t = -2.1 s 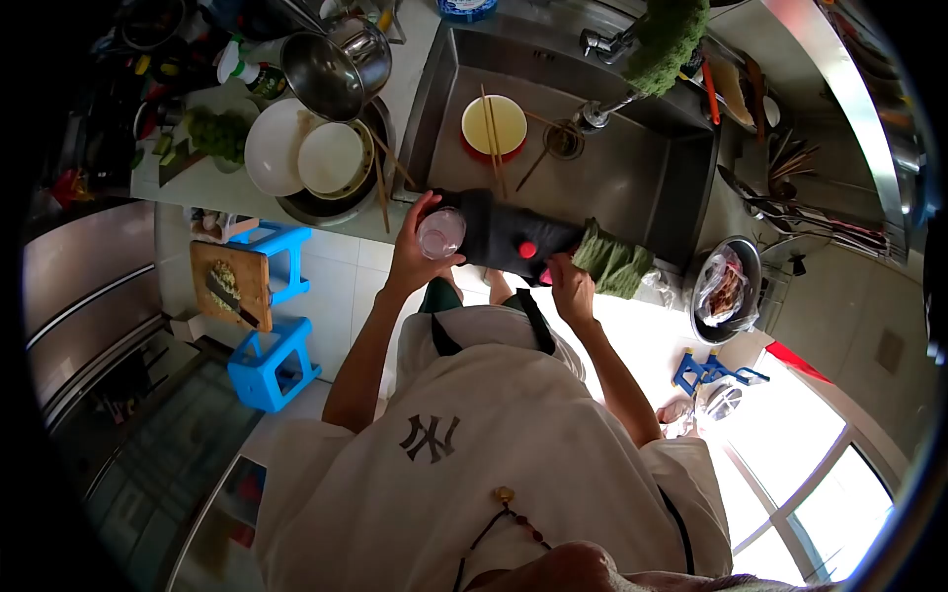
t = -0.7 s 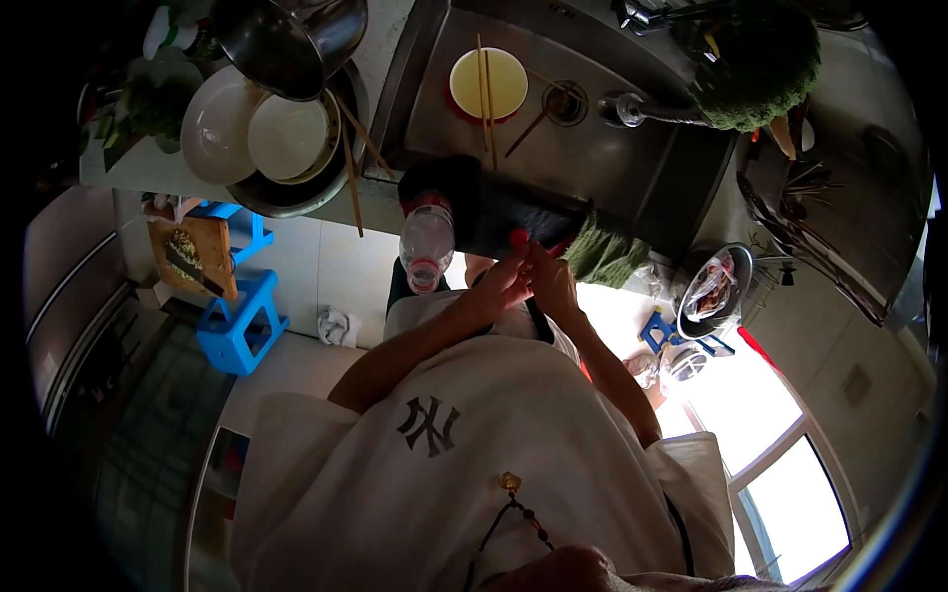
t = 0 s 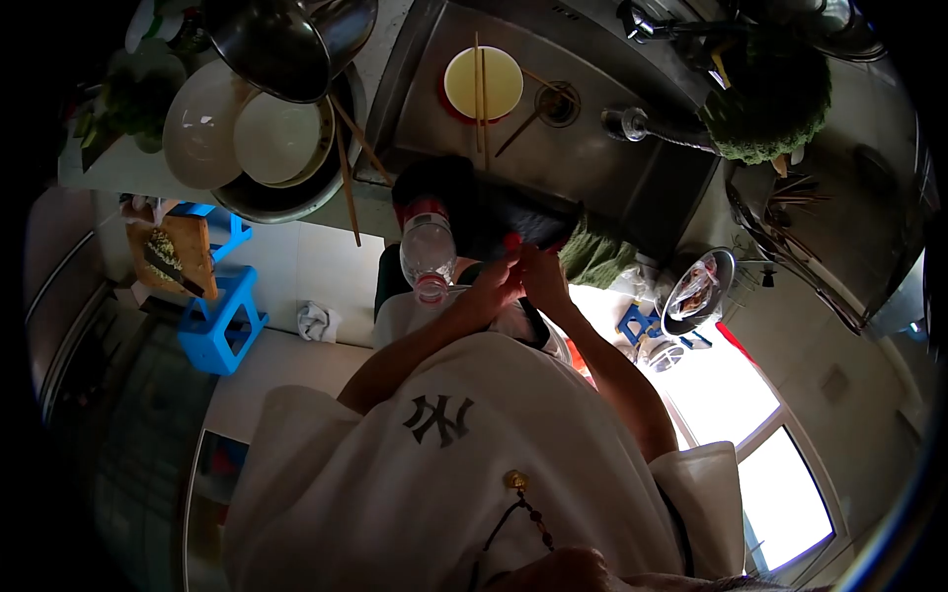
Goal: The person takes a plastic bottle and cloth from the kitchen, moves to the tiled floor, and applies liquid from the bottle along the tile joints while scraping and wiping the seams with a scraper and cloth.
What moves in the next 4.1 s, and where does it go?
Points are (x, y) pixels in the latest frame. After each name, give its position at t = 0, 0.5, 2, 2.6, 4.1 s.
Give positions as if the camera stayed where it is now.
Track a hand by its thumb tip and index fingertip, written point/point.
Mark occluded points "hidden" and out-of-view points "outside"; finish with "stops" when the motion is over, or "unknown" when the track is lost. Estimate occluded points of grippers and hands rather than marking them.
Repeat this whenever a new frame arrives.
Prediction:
small green cloth: (595, 253) (595, 253) (589, 247) (539, 298) (524, 303)
left hand: (519, 250)/(529, 252) (515, 261)/(524, 259) (531, 270)/(536, 271) (519, 274)/(535, 274) (522, 248)/(525, 258)
right hand: (518, 263)/(518, 256) (506, 264)/(512, 259) (582, 256)/(592, 255) (552, 299)/(548, 290) (522, 263)/(516, 276)

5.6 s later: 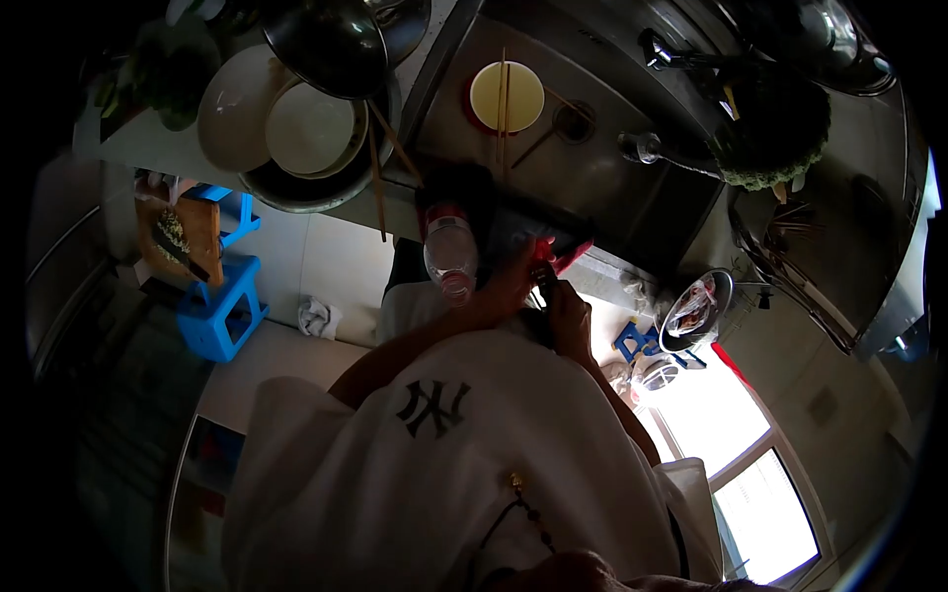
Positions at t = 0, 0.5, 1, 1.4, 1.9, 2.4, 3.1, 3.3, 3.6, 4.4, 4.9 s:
red bottle cap: (542, 247) (539, 250) (535, 251) (542, 251) (575, 269) (565, 245) (581, 257) (612, 262) (606, 258) (581, 275) (557, 308)
small green cloth: (542, 296) (540, 311) (598, 297) (585, 292) (585, 288) (592, 311) (607, 283) stops
thin metal scraper: hidden hidden hidden hidden hidden hidden hidden (587, 299) (747, 246) hidden hidden
left hand: (527, 239)/(551, 241) (522, 238)/(550, 237) (516, 240)/(545, 239) (525, 242)/(553, 239) (560, 266)/(592, 257) (562, 253)/(568, 236) (576, 258)/(584, 250) (617, 269)/(614, 246) (607, 263)/(607, 243) (575, 278)/(584, 259) (547, 314)/(558, 307)
right hand: (556, 287)/(550, 290) (559, 302)/(552, 306) (613, 294)/(606, 291) (594, 292)/(597, 280) (596, 293)/(600, 281) (610, 309)/(607, 301) (610, 300)/(612, 292) (577, 304)/(568, 305) (729, 257)/(718, 253) (822, 217)/(818, 208) (561, 323)/(572, 307)

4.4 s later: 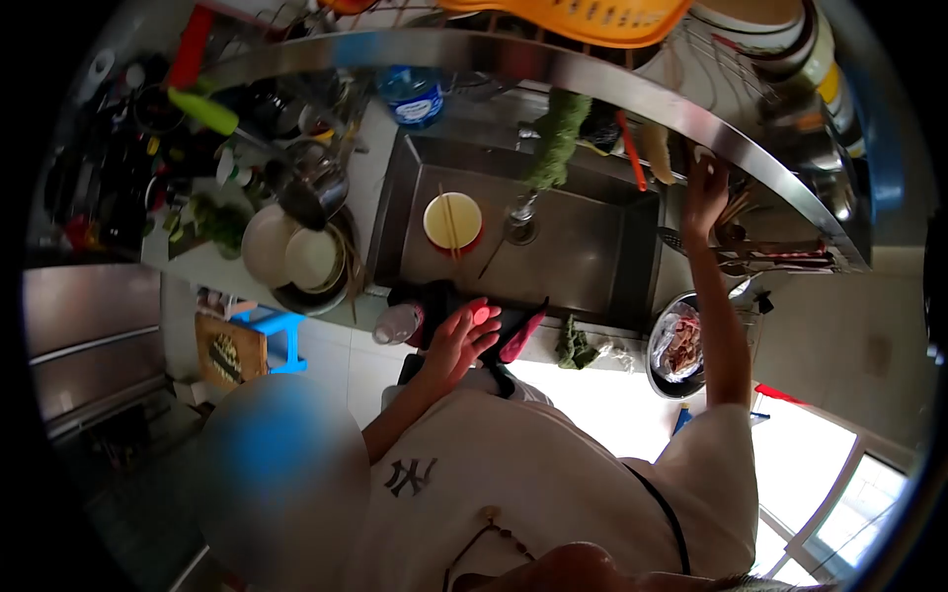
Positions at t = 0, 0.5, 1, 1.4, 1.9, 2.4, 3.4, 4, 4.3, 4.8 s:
clear plastic bottle with red label: (400, 323) (400, 323) (398, 323) (402, 328) (415, 333) (417, 327) (420, 326) (432, 311) (439, 299) (449, 295)
red bottle cap: (480, 314) (447, 330) (418, 332) (394, 333) (438, 336) (449, 330) (463, 274) (495, 287) (503, 275) (515, 263)
left hand: (466, 312)/(485, 303) (441, 337)/(461, 338) (407, 338)/(381, 305) (412, 337)/(400, 305) (425, 349)/(417, 316) (428, 343)/(420, 310) (433, 314)/(434, 315) (468, 301)/(450, 311) (474, 284)/(457, 299) (475, 270)/(477, 300)
right hand: (703, 162)/(700, 159) (452, 341)/(447, 322) (393, 352)/(368, 341) (412, 341)/(392, 326) (438, 354)/(445, 332) (444, 352)/(453, 327) (505, 330)/(512, 308) (512, 382)/(515, 370) (537, 382)/(536, 372) (552, 380)/(553, 372)

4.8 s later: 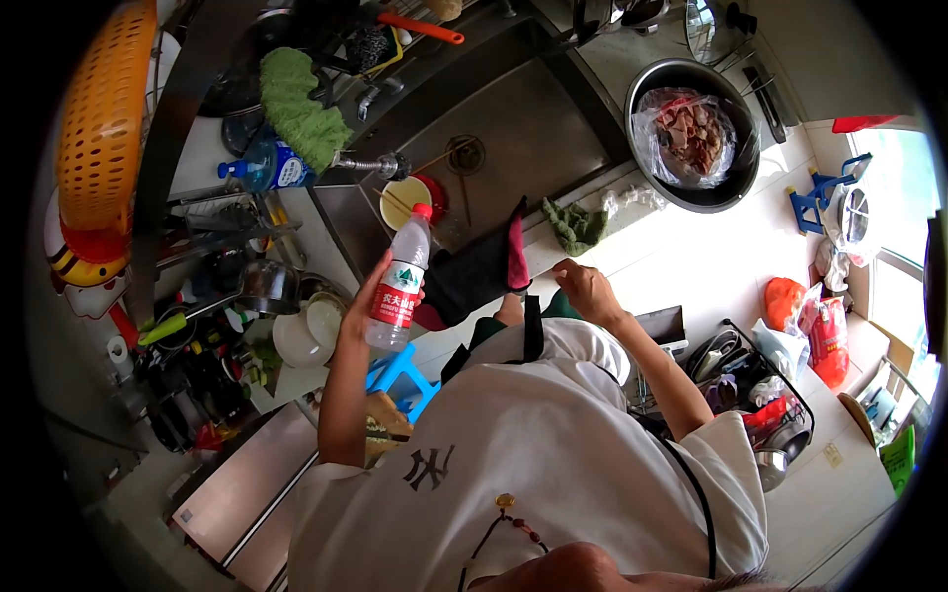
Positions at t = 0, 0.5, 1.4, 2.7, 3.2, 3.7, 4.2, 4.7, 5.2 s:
clear plastic bottle with red label: (400, 281) (416, 284) (449, 352) (407, 314) (378, 274) (376, 261) (374, 265) (396, 297) (403, 425)
red bottle cap: (422, 212) (402, 234) (464, 357) (437, 277) (412, 236) (413, 229) (411, 231) (382, 230) (384, 414)
small green cloth: (573, 225) (573, 225) (573, 225) (573, 225) (573, 225) (573, 225) (573, 225) (537, 233) (483, 327)
left hand: (389, 250)/(418, 268) (419, 301)/(414, 256) (459, 376)/(475, 325) (418, 354)/(407, 285) (381, 303)/(365, 260) (374, 288)/(361, 245) (376, 294)/(360, 250) (401, 311)/(386, 277) (425, 438)/(386, 409)
right hand: (561, 281)/(558, 271) (534, 281)/(531, 267) (432, 400)/(441, 385) (426, 303)/(418, 272) (517, 269)/(515, 253) (561, 267)/(558, 244) (565, 263)/(562, 239) (550, 223)/(553, 214) (459, 309)/(471, 326)

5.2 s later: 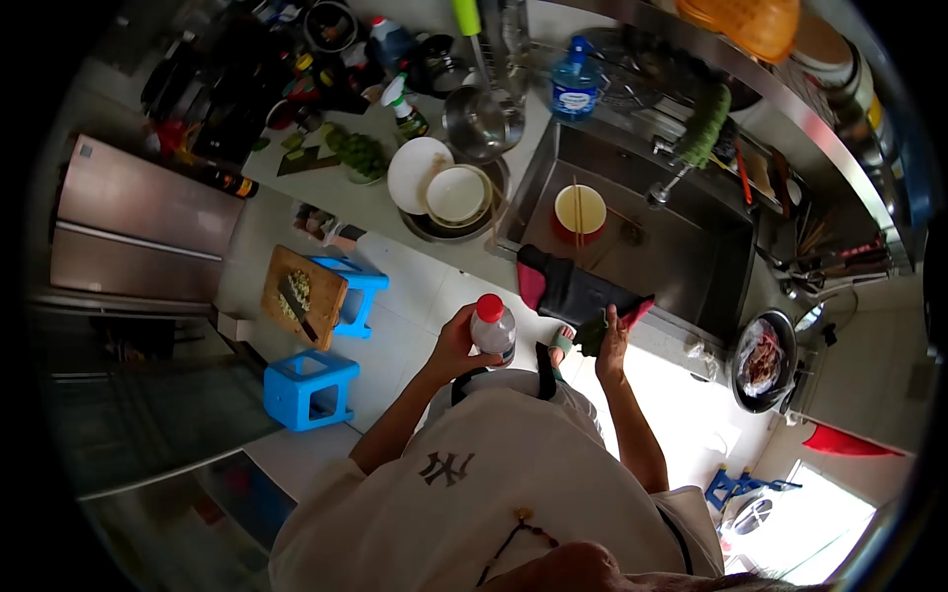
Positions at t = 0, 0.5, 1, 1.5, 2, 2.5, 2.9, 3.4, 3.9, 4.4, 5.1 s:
clear plastic bottle with red label: (493, 333) (342, 379) (339, 372) (428, 334) (586, 288) (601, 286) (611, 279) (614, 283) (613, 278) (615, 270) (589, 287)
red bottle cap: (489, 308) (333, 375) (322, 354) (393, 319) (557, 274) (575, 270) (585, 268) (588, 269) (587, 266) (589, 256) (561, 276)
small green cloth: (592, 334) (388, 356) (387, 353) (461, 303) (611, 255) (621, 256) (632, 251) (633, 253) (633, 250) (635, 242) (613, 258)
left hand: (501, 362)/(494, 306) (350, 399)/(338, 355) (341, 396)/(342, 352) (433, 363)/(435, 305) (597, 318)/(583, 258) (615, 314)/(587, 257) (625, 308)/(600, 255) (631, 310)/(601, 258) (629, 306)/(601, 254) (632, 295)/(605, 249) (604, 313)/(582, 262)
right hand: (615, 308)/(600, 326) (387, 360)/(386, 352) (429, 345)/(413, 334) (723, 254)/(725, 245) (818, 170)/(823, 169) (808, 169)/(810, 170) (805, 169)/(807, 170) (804, 170)/(805, 171) (802, 168)/(803, 170) (803, 167)/(803, 169) (814, 169)/(813, 169)

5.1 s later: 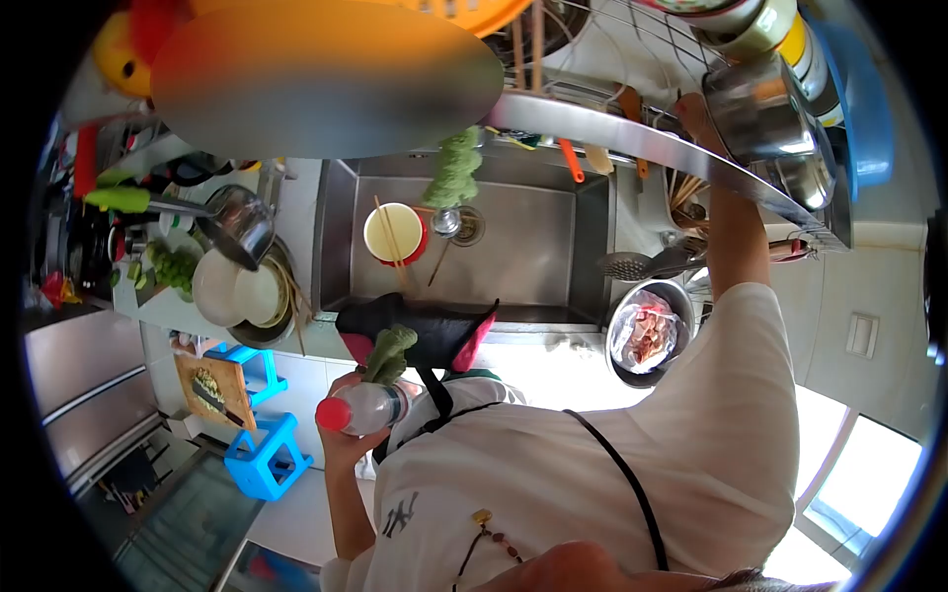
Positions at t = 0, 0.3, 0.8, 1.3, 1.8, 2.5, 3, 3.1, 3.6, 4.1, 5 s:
clear plastic bottle with red label: (366, 408) (340, 441) (275, 514) (247, 547) (195, 530) (134, 476) (106, 457) (106, 457) (100, 456) (93, 443) (114, 487)
red bottle cap: (333, 414) (329, 442) (272, 508) (248, 548) (195, 531) (133, 474) (107, 460) (107, 461) (101, 462) (94, 446) (115, 489)
small green cloth: (388, 355) (346, 392) (258, 493) (233, 526) (187, 513) (131, 464) (102, 448) (102, 448) (96, 444) (90, 435) (117, 491)
thin metal scraper: hidden hidden hidden (230, 510) (178, 496) (125, 448) (96, 435) hidden hidden hidden hidden
left hand: (388, 432)/(354, 380) (364, 462)/(332, 415) (291, 529)/(261, 496) (259, 557)/(237, 536) (200, 536)/(189, 524) (137, 483)/(131, 469) (108, 462)/(103, 451) (107, 460)/(103, 450) (101, 452)/(97, 449) (91, 439)/(91, 441) (110, 483)/(116, 491)
right hand: (682, 97)/(682, 97) (663, 92)/(656, 77) (452, 328)/(441, 319) (230, 512)/(238, 516) (183, 505)/(189, 507) (133, 463)/(129, 455) (102, 447)/(100, 442) (101, 448)/(100, 442) (94, 443)/(94, 441) (89, 433)/(88, 430) (118, 491)/(118, 493)

